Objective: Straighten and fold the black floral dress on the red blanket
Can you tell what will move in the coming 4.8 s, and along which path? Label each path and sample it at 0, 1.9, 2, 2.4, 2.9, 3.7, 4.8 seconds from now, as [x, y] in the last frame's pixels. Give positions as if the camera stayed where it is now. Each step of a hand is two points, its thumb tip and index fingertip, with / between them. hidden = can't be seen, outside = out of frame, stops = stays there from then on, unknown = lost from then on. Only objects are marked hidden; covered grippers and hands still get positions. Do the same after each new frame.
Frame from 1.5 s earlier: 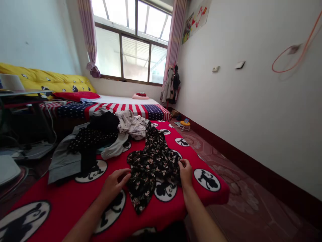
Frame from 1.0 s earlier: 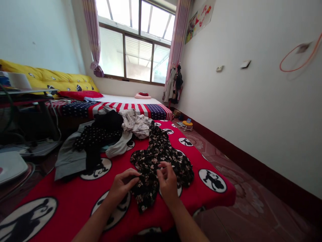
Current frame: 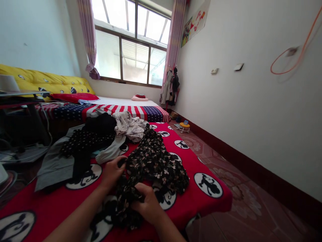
black floral dress: [151, 167] [144, 172] [142, 171] [121, 175] [130, 186] [147, 168] [142, 157]
left hand: [126, 162]/[127, 157] [83, 169]/[84, 167] [82, 169]/[83, 168] [42, 154]/[42, 152] [115, 163]/[117, 154] [132, 141]/[131, 130] [123, 159]/[124, 162]

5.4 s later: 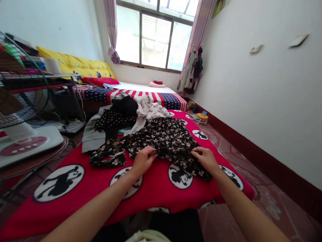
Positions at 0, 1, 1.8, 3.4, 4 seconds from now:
black floral dress: [161, 141] [160, 142] [157, 161] [163, 154] [160, 164]
crumpled white clothes: [150, 111] [150, 111] [150, 111] [158, 110] [155, 112]
left hand: [157, 153]/[157, 153] [145, 160]/[147, 160] [139, 180]/[149, 166] [167, 98]/[164, 92] [147, 150]/[150, 151]
right hand: [191, 152]/[191, 153] [187, 153]/[185, 155] [131, 152]/[132, 151] [179, 145]/[177, 147] [178, 144]/[177, 145]

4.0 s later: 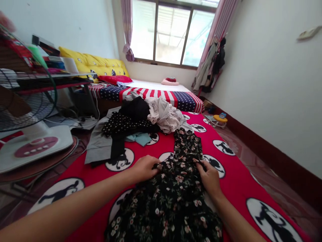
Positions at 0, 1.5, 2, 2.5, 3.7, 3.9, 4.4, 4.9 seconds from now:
black floral dress: [174, 188] [158, 170] [158, 172] [162, 180] [185, 163] [183, 164] [177, 171] [172, 168]
grey and black garment: [100, 145] [100, 145] [100, 145] [100, 145] [87, 137] [90, 133] [75, 156] [75, 156]
right hand: [197, 162]/[196, 163] [224, 176]/[228, 178] [194, 150]/[199, 140] [219, 159]/[220, 153] [193, 173]/[194, 158] [193, 172]/[191, 160] [160, 167]/[161, 140] [153, 147]/[155, 144]

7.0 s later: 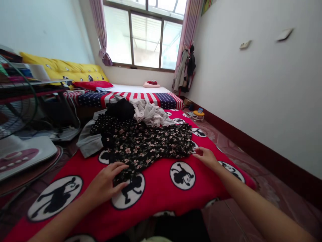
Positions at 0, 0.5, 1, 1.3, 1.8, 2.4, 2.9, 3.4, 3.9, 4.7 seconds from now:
black floral dress: [146, 145] [149, 135] [151, 138] [148, 139] [151, 145] [150, 162] [155, 162] [157, 164] [153, 166] [158, 159]
left hand: [126, 180]/[129, 166] [114, 144]/[114, 143] [109, 131]/[109, 129] [110, 138]/[110, 136] [112, 152]/[113, 150] [100, 208]/[105, 210] [144, 165]/[146, 153] [146, 163]/[147, 153] [131, 145]/[126, 135] [127, 137]/[125, 137]
right hand: [193, 154]/[194, 151] [192, 136]/[192, 136] [207, 125]/[209, 122] [183, 156]/[177, 147] [213, 166]/[215, 170] [207, 168]/[207, 168] [190, 145]/[193, 143] [219, 147]/[220, 143] [188, 157]/[191, 161] [193, 124]/[194, 124]

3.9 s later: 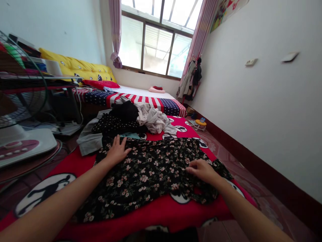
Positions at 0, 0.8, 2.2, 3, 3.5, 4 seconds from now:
black floral dress: [151, 173] [156, 166] [147, 165] [145, 166] [144, 170] [143, 174]
left hand: [131, 148]/[127, 138] [128, 140]/[126, 139] [115, 137]/[116, 136] stops
right hand: [187, 169]/[190, 173] [195, 134]/[196, 134] [192, 154]/[196, 162] [194, 136]/[196, 134] [213, 130]/[213, 128] [187, 142]/[185, 141]

